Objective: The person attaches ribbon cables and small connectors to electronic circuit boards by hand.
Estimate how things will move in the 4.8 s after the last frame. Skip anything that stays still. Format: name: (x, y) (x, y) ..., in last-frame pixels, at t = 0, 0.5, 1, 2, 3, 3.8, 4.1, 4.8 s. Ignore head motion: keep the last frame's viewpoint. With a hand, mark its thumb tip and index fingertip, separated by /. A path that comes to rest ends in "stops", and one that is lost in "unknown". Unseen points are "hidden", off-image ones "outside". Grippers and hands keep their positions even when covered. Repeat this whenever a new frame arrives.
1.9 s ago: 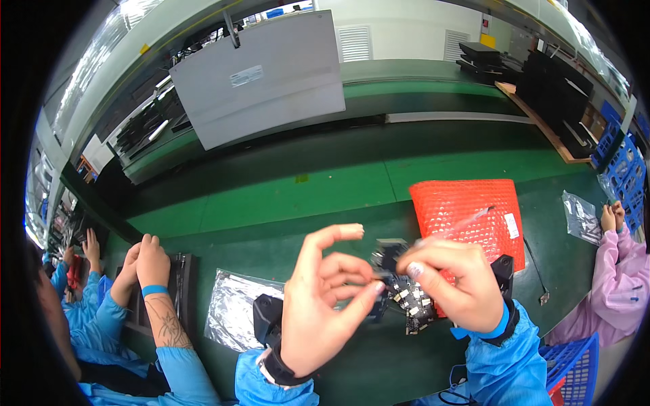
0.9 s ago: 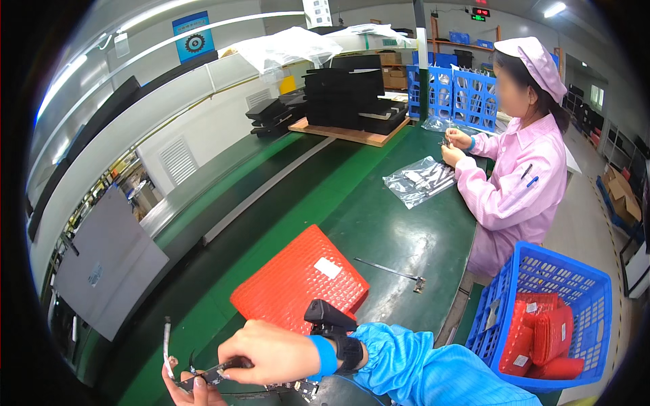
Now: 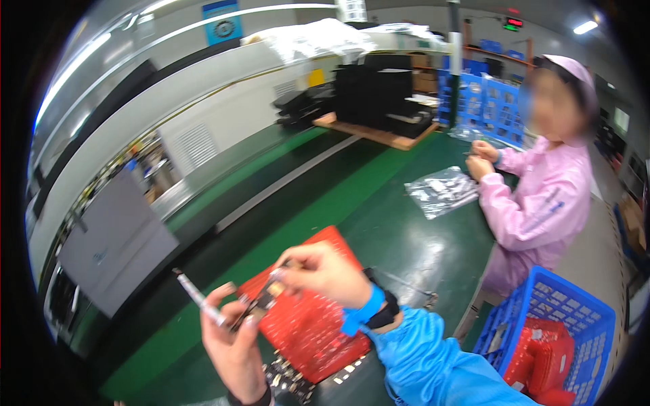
black circuit board with long white ribbon: (260, 302) (271, 309) (265, 309) (249, 392) (244, 386) (241, 368) (237, 366) (233, 360)
short flat ribbon cable: (232, 303) (233, 292) (245, 303) (262, 316) (264, 315) (258, 383) (253, 378) (280, 349)
left hand: (252, 321)/(226, 288) (255, 317)/(211, 277) (254, 327)/(184, 290) (252, 392)/(170, 351) (252, 391)/(167, 370) (251, 392)/(251, 380) (255, 389)/(246, 373) (249, 376)/(238, 367)
right hand: (275, 274)/(273, 280) (283, 283)/(283, 287) (280, 286)/(279, 287) (276, 388)/(261, 381) (268, 387)/(262, 382) (272, 387)/(261, 388) (269, 382)/(259, 379) (263, 372)/(254, 362)

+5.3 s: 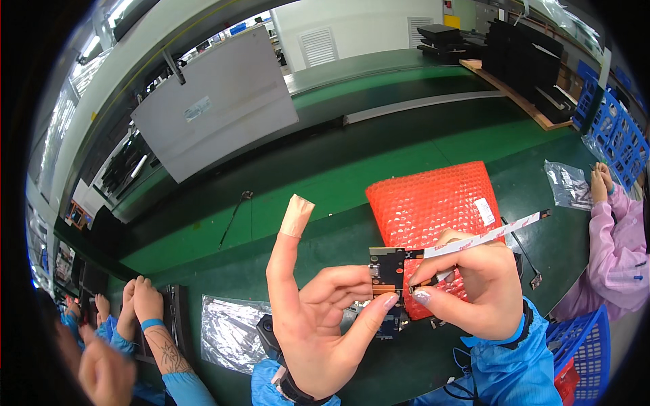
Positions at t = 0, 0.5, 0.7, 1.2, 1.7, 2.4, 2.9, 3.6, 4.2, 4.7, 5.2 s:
black circuit board with long white ribbon: (387, 286) (394, 284) (394, 285) (368, 283) (318, 254) (330, 250) (334, 249) (377, 216) (411, 215) (420, 215) (401, 223)
short flat ribbon cable: (439, 277) (436, 282) (437, 282) (443, 298) hidden hidden (497, 214) (509, 156) (482, 176) (495, 174) (540, 151)
left hand: (385, 295)/(283, 211) (384, 296)/(294, 216) (384, 295)/(281, 215) (361, 286)/(272, 215) (312, 250)/(245, 195) (324, 246)/(259, 193) (332, 246)/(264, 191) (375, 209)/(317, 158) (411, 206)/(347, 150) (420, 209)/(356, 152) (402, 216)/(335, 157)
right hand: (422, 295)/(420, 279) (419, 294)/(418, 280) (420, 295)/(416, 280) (434, 314)/(418, 316) (497, 224)/(486, 208) unknown

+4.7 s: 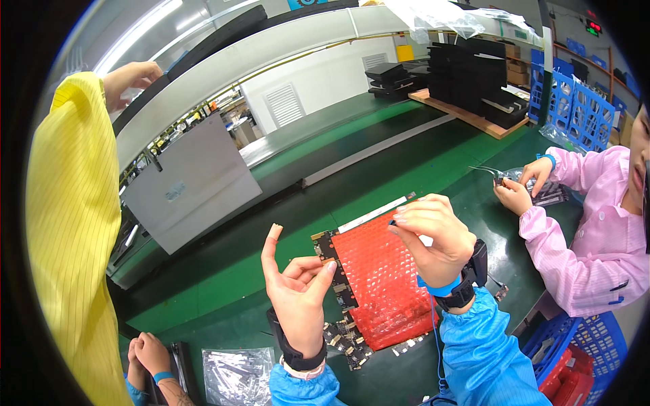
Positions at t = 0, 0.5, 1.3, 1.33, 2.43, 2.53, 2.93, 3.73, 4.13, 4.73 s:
black circuit board with long white ribbon: (336, 270) (320, 278) hidden hidden (204, 338) (181, 361) (167, 355) (214, 321) (221, 313) (298, 287)
short flat ribbon cable: (393, 223) (432, 191) (495, 132) (495, 132) hidden hidden hidden hidden hidden hidden
short white and grey ribbon cable: hidden hidden hidden hidden hidden hidden hidden hidden (301, 317) (338, 275)
left hand: (332, 266)/(280, 230) (317, 274)/(264, 237) unknown
right hand: (394, 228)/(399, 222) (437, 178)/(443, 167) (461, 195)/(468, 177) (461, 195)/(469, 178) (313, 360)/(307, 355) (304, 373)/(298, 370) (293, 383)/(271, 380) (269, 356)/(265, 353) (293, 296)/(283, 271) (339, 277)/(333, 256)

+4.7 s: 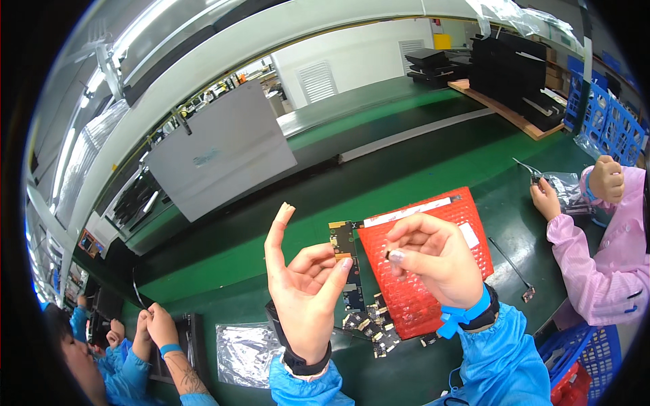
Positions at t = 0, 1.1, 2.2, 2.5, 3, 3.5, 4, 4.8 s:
black circuit board with long white ribbon: (347, 265) (337, 270) (358, 295) (373, 297) (372, 298) (379, 297) (386, 297) (380, 296)
short white and grey ribbon cable: (390, 255) (448, 288) (418, 282) (423, 286) (420, 294) (418, 300) (420, 302) (405, 301)
left hand: (349, 263)/(289, 210) (337, 269)/(275, 216) (357, 300)/(284, 237) (367, 303)/(294, 242) (368, 306)/(272, 250) (367, 305)/(262, 252) (370, 311)/(298, 249) (363, 308)/(276, 241)
right hand: (392, 257)/(386, 233) (528, 199)/(505, 155) (413, 296)/(406, 267) (396, 299)/(406, 275) (392, 301)/(402, 283) (391, 306)/(400, 285) (393, 309)/(406, 289) (382, 311)/(388, 298)

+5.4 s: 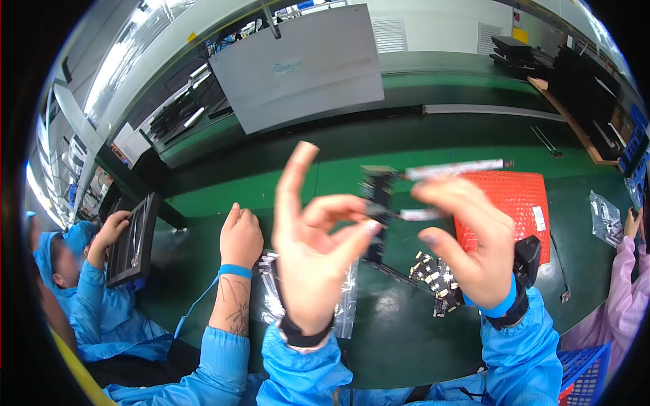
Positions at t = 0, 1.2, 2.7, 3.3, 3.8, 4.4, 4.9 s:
black circuit board with long white ribbon: (378, 213) (281, 194) (447, 196) (463, 201) (468, 205) (469, 205) (424, 189)
short white and grey ribbon cable: (421, 214) (353, 149) (513, 190) (518, 189) (520, 194) (523, 197) (489, 174)
thin dark ribbon cable: hidden hidden (457, 235) (504, 190) (466, 240) (498, 198) (497, 188)
left hand: (372, 228)/(305, 152) (276, 204)/(229, 155) (443, 214)/(367, 135) (454, 217)/(364, 138) (460, 221)/(365, 142) (456, 222)/(363, 142) (423, 202)/(342, 133)
right hand: (421, 235)/(429, 200) (349, 277)/(350, 270) (467, 240)/(464, 227) (463, 249)/(470, 233) (474, 244)/(475, 233) (468, 247)/(474, 234) (463, 247)/(475, 230)

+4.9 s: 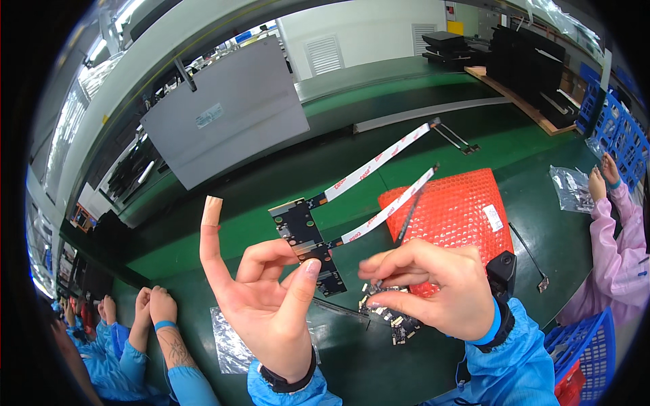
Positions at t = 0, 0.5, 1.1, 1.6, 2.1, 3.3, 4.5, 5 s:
black circuit board with long white ribbon: (310, 248) (345, 259) (355, 260) (362, 260) (371, 258) (422, 251) (397, 244) (403, 242)
short white and grey ribbon cable: (390, 209) (431, 225) (430, 229) (433, 238) (447, 242) (482, 259) (467, 235) (473, 238)
thin dark ribbon cable: (409, 218) (373, 288) (405, 232) (398, 229) (394, 229) (408, 229) hidden hidden
left hand: (309, 263)/(216, 207) (344, 277)/(235, 210) (350, 276)/(240, 212) (353, 278)/(243, 212) (360, 279)/(247, 213) (369, 297)/(263, 230) (374, 294)/(264, 224) (383, 287)/(280, 218)
right hand: (377, 295)/(389, 273) (382, 287)/(382, 278) (378, 292)/(381, 278) (379, 291)/(378, 276) (386, 292)/(386, 277) (404, 299)/(406, 285) (402, 292)/(404, 278) (396, 290)/(405, 277)

